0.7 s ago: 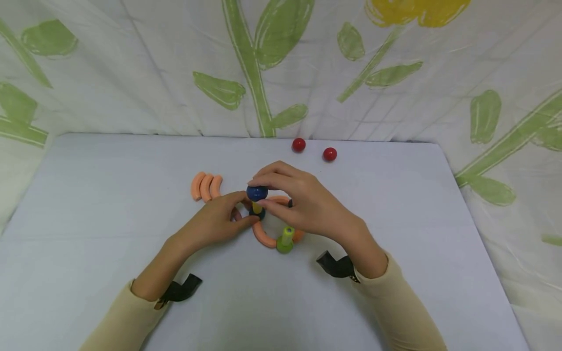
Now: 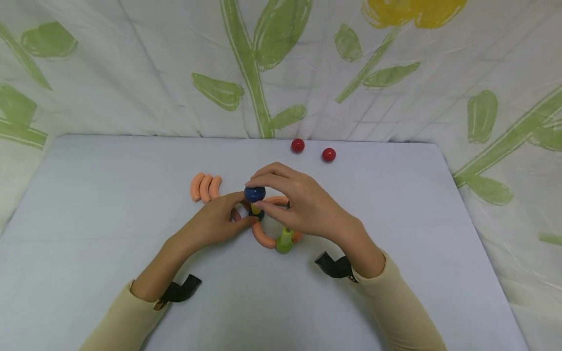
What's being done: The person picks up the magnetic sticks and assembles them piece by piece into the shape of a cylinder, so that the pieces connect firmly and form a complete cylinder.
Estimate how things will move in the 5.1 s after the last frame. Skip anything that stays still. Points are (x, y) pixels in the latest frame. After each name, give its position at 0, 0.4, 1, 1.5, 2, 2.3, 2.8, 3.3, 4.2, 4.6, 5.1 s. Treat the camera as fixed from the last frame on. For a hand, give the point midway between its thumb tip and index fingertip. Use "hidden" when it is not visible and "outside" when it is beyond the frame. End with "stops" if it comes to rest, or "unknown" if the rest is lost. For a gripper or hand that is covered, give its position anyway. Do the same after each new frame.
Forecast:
blue magnetic ball: (255, 193) (254, 194) (254, 192) (254, 192) (254, 192) (254, 192) (254, 194) (254, 197) (256, 204) stops
red magnetic ball: (298, 145) (298, 145) (298, 145) (298, 145) (298, 145) (298, 145) (297, 147) (302, 151) (304, 145) (297, 146) (298, 164)
left hand: (253, 215) (253, 216) (253, 217) (253, 217) (252, 217) (252, 216) (252, 218) (252, 221) (252, 227) stops
right hand: (249, 199) (250, 198) (266, 184) (288, 152) (287, 139) (290, 146) (291, 152) (295, 151) (299, 147) (291, 148) (295, 170)

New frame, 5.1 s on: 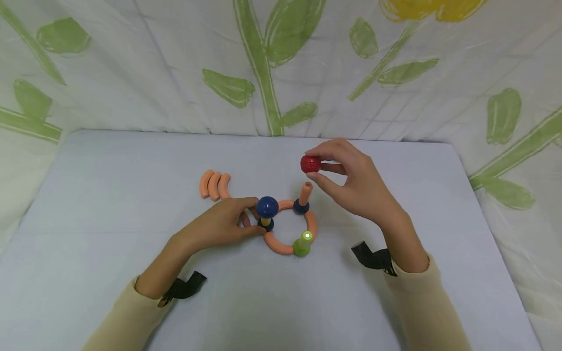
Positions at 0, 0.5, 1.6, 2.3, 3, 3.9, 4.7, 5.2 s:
red magnetic ball: (310, 164) (314, 176) (311, 182) stops
right hand: (306, 169) (309, 182) (307, 188) (305, 189) (305, 186) (317, 191) (313, 217) (311, 236)

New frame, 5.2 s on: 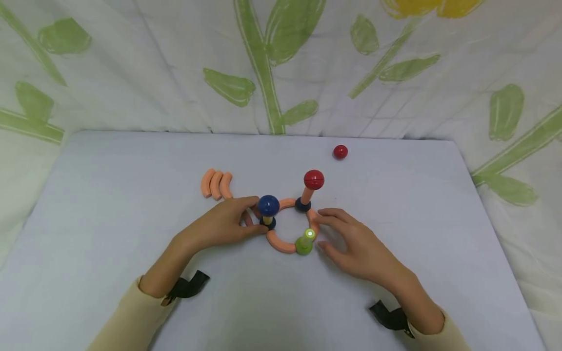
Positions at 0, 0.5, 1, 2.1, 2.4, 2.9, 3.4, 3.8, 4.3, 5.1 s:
red magnetic ball: (313, 179) (313, 179) (313, 179) (313, 179) (313, 179) (313, 179) (313, 179) (313, 179) (313, 179) (302, 173)
curved orange magnetic stick: (225, 185) (225, 185) (227, 182) (242, 186) (246, 180) (261, 169) (272, 171) (276, 177) (281, 180) (276, 178)
left hand: (261, 227) (247, 209) (225, 193) (244, 187) (251, 178) (261, 170) (273, 169) (276, 175) stops
right hand: (313, 234) (304, 238) (303, 237) (304, 234) stops

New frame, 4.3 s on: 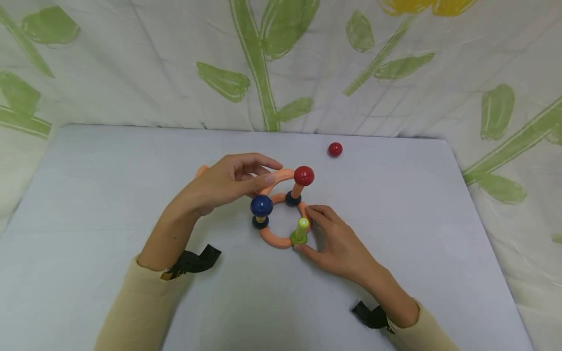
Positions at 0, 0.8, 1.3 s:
red magnetic ball: (304, 175) (297, 171) (291, 166)

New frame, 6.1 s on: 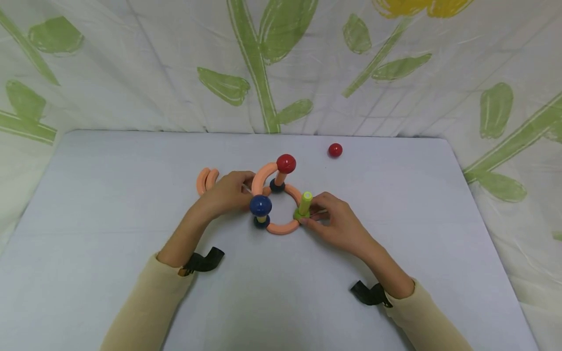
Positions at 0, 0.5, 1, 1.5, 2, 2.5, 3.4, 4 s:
blue magnetic ball: (260, 206) (263, 206) (267, 209) (274, 211) (289, 214) (297, 214) (296, 217) hidden
red magnetic ball: (285, 164) (285, 163) (278, 162) (269, 164) (263, 172) (261, 177) (260, 178) hidden
curved orange magnetic stick: (261, 175) (261, 175) (259, 180) (256, 186) (262, 198) (265, 202) (266, 206) hidden
left hand: (259, 190) (260, 196) (250, 199) (246, 202) (249, 214) (249, 213) (254, 202) unknown
right hand: (300, 218) (301, 214) (301, 207) (298, 199) (294, 193) stops

